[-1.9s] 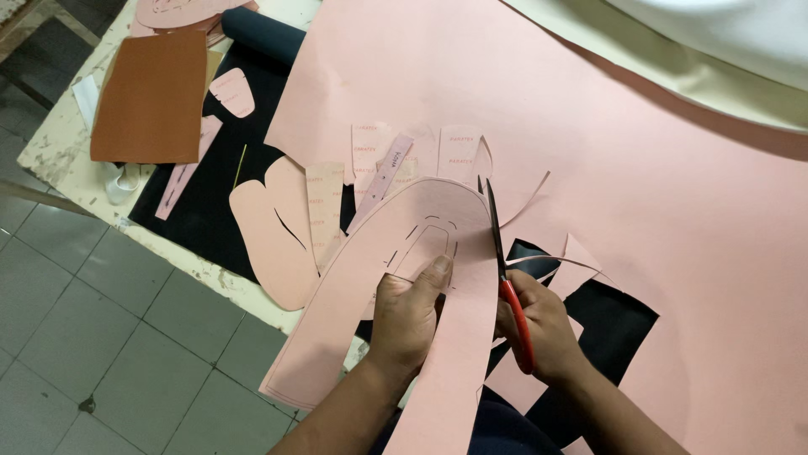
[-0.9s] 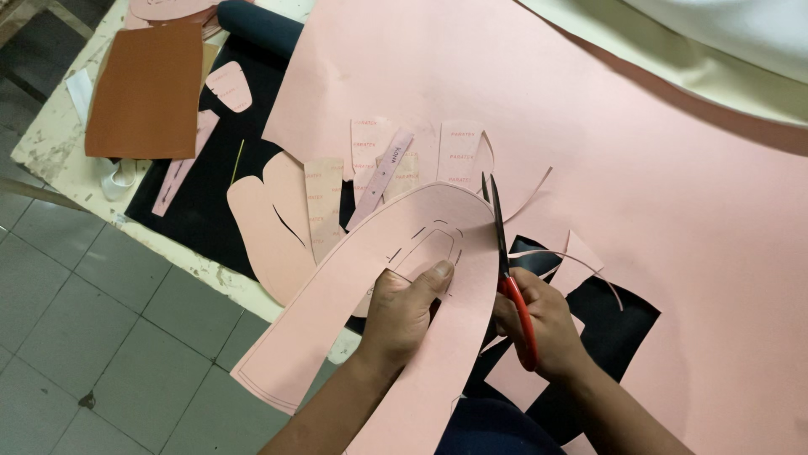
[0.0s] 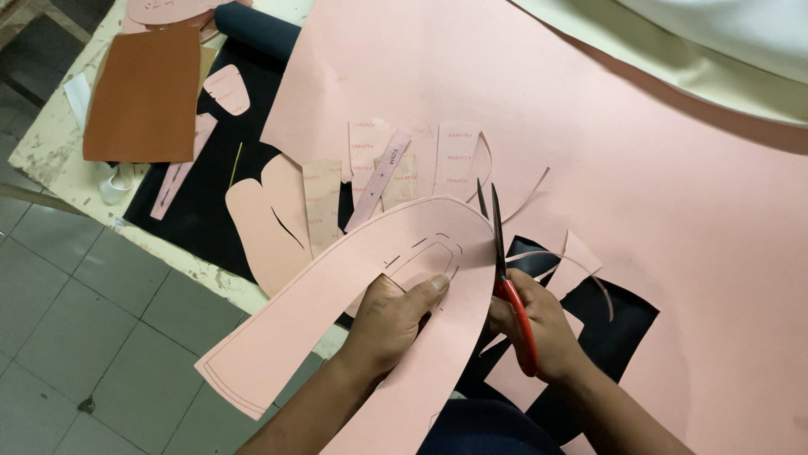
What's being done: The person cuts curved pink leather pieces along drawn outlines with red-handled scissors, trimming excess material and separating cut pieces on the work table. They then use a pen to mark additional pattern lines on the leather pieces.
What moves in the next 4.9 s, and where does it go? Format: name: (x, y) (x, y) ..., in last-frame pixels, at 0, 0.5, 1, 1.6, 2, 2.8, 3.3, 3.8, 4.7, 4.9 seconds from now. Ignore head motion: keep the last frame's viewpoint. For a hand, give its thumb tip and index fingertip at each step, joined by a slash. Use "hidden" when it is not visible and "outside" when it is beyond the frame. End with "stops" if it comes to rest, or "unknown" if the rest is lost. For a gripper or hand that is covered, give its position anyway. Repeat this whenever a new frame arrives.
red-handled scissors: (504, 276) (504, 282) (504, 289) (507, 296) (510, 302) (502, 326) (490, 306) (490, 283) (500, 276) (493, 273)
U-shaped pink leather piece: (408, 272) (402, 279) (396, 282) (392, 289) (390, 294) (402, 325) (401, 296) (403, 278) (402, 245) (401, 225)
left hand: (443, 278)/(455, 264) (437, 286)/(453, 270) (430, 293)/(442, 309) (421, 303)/(438, 319) (422, 309)/(433, 326) (389, 291)/(406, 284) (384, 268)/(405, 257) (379, 258)/(398, 249) (403, 264)/(419, 254) (466, 307)/(474, 294)
right hand: (486, 301)/(478, 290) (485, 309)/(482, 299) (487, 316)/(491, 321) (497, 329)/(502, 335) (497, 334)/(513, 342) (485, 351)/(496, 363) (475, 331)/(485, 344) (475, 310)/(475, 304) (481, 300)/(480, 309) (470, 295)/(463, 299)

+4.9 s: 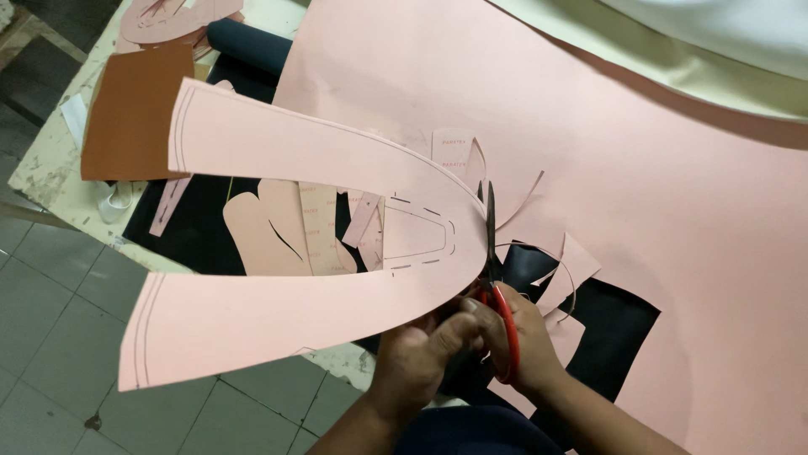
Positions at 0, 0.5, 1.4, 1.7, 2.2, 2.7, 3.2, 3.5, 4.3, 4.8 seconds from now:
red-handled scissors: (492, 278) (485, 276) (485, 280) (487, 276) (490, 281) (491, 289) (491, 294) (491, 298) stops
U-shaped pink leather piece: (399, 234) (390, 245) (385, 243) (388, 242) (387, 243) (387, 243) (384, 243) (382, 244) (397, 269) (394, 268)
left hand: (465, 315)/(473, 301) (435, 280)/(449, 278) (426, 279)/(445, 291) (427, 279)/(447, 290) (427, 281)/(443, 297) (419, 287)/(428, 277) (411, 286)/(423, 273) (408, 289)/(419, 278) (420, 316)/(428, 296) (413, 315)/(423, 295)
right hand: (470, 302)/(464, 306) (462, 303)/(458, 291) (465, 306)/(463, 307) (466, 302)/(462, 289) (470, 305)/(470, 304) (473, 315)/(476, 315) (473, 317)/(481, 325) (474, 318)/(484, 328) (472, 324)/(479, 325) (471, 326)/(479, 333)

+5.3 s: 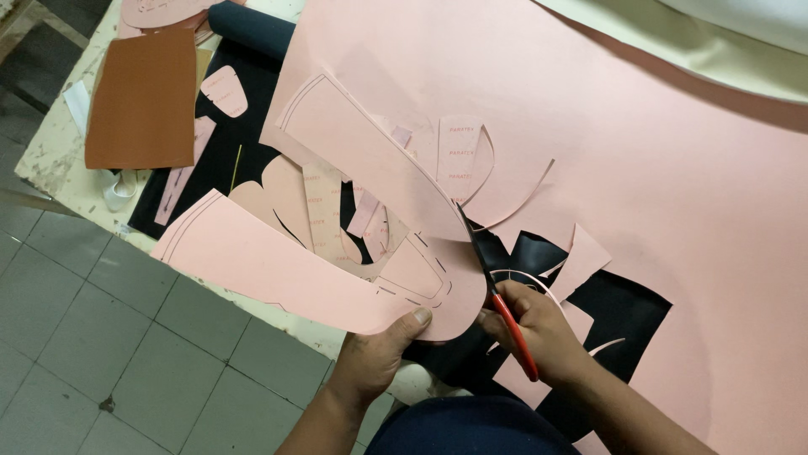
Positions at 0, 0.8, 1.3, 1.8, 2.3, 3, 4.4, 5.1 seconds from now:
red-handled scissors: (492, 291) (502, 296) (510, 309) (496, 308) (498, 310) (497, 311) (497, 311) (493, 303)
U-shaped pink leather piece: (403, 264) (420, 253) (424, 271) (428, 284) (428, 289) (427, 291) (426, 316) (426, 322)
left hand: (422, 313)/(434, 300) (363, 275)/(329, 266) (425, 233)/(412, 209) (441, 252)/(409, 240) (439, 253)/(409, 244) (437, 253)/(407, 243) (446, 271)/(417, 258) (436, 263)/(430, 262)
right hand: (478, 315)/(482, 315) (485, 318)/(493, 316) (493, 334)/(494, 329) (487, 346)/(478, 317) (487, 339)/(486, 328) (489, 342)/(497, 342) (493, 342)/(496, 337) (480, 331)/(477, 315)

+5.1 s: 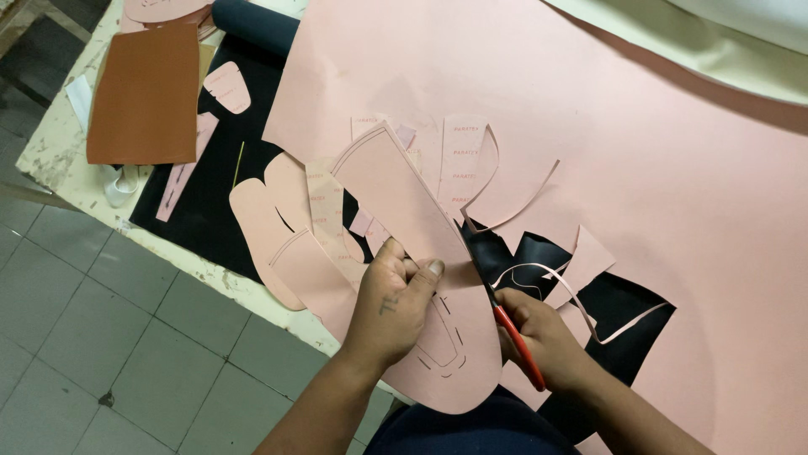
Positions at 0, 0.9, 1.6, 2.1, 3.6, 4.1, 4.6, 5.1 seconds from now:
red-handled scissors: (495, 303) (497, 308) (498, 303) (500, 304) (494, 292) (494, 291) (493, 291) (488, 273)
U-shaped pink leather piece: (428, 322) (426, 326) (436, 347) (437, 343) (441, 370) (442, 379) (440, 380) (445, 391)
left hand: (439, 263)/(433, 261) (439, 265)/(428, 270) (456, 282)/(444, 283) (455, 272)/(454, 267) (429, 243)/(430, 240) (430, 249)/(433, 250) (432, 249)/(435, 245) (430, 245)/(443, 241)
right hand: (482, 331)/(479, 316) (492, 336)/(492, 333) (490, 328)/(489, 322) (498, 327)/(496, 328) (471, 309)/(478, 306) (469, 306)/(480, 307) (471, 303)/(482, 307) (468, 295)/(472, 284)

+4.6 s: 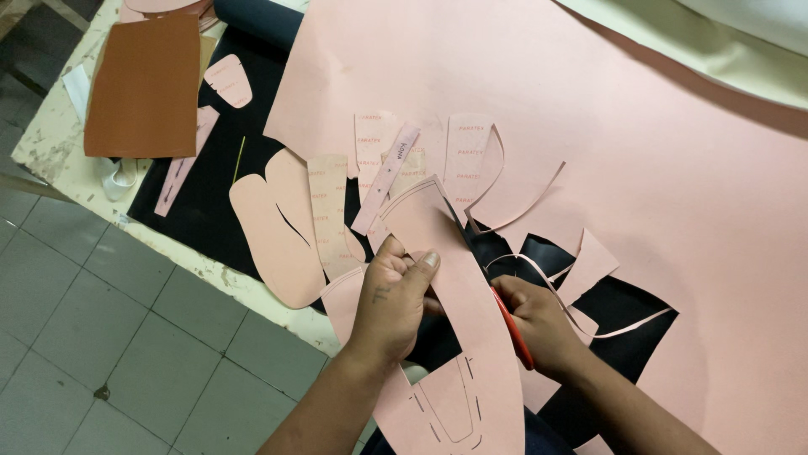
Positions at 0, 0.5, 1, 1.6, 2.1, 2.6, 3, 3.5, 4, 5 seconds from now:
red-handled scissors: (495, 293) (490, 275) (488, 274) (489, 275) (490, 271) (508, 260) (553, 307) (660, 326) (494, 318) (464, 286)
U-shaped pink leather piece: (441, 383) (445, 394) (447, 397) (444, 399) (452, 412) (447, 391) (439, 335) (486, 298) (366, 58) (289, 104)
left hand: (434, 250)/(437, 246) (433, 246)/(445, 242) (431, 250)/(443, 249) (431, 252)/(443, 254) (441, 264)/(450, 270) (413, 249)/(421, 258) (345, 236)/(360, 234) (344, 213)/(348, 189) (397, 201)/(404, 181) (427, 187)/(449, 196)
right hand: (472, 305)/(483, 309) (469, 296)/(473, 285) (470, 297)/(477, 296) (473, 298)/(481, 302) (474, 290)/(480, 290) (490, 288)/(499, 296) (514, 353)/(515, 316) (613, 329)/(599, 320) (460, 336)/(492, 319) (424, 301)/(446, 280)

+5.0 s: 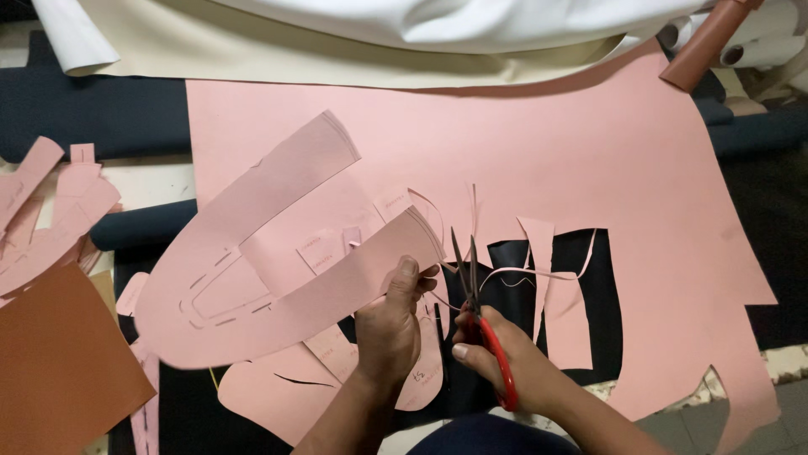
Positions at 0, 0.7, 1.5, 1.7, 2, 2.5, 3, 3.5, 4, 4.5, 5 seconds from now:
red-handled scissors: (477, 316) (477, 321) (476, 316) (476, 315) (477, 316) (480, 315) (482, 316) (484, 311) (488, 312) (491, 315) (494, 317)
U-shaped pink leather piece: (249, 277) (273, 276) (276, 279) (275, 279) (274, 280) (278, 278) (278, 276) (282, 280) (289, 273) (290, 266) (291, 261)
left hand: (406, 262)/(424, 258) (428, 276)/(448, 277) (433, 276)/(453, 281) (433, 276)/(453, 277) (435, 276)/(454, 279) (435, 276)/(458, 282) (434, 276)/(457, 278) (442, 286)/(461, 296) (445, 287)/(465, 299) stops
right hand: (460, 350)/(458, 322) (454, 351)/(460, 330) (452, 344)/(460, 333) (453, 347)/(462, 337) (454, 343)/(462, 334) (459, 341)/(468, 341) (464, 343)/(475, 347) (465, 337)/(474, 330) (470, 340)/(477, 339) (473, 342)/(481, 345) (477, 345)/(485, 349)

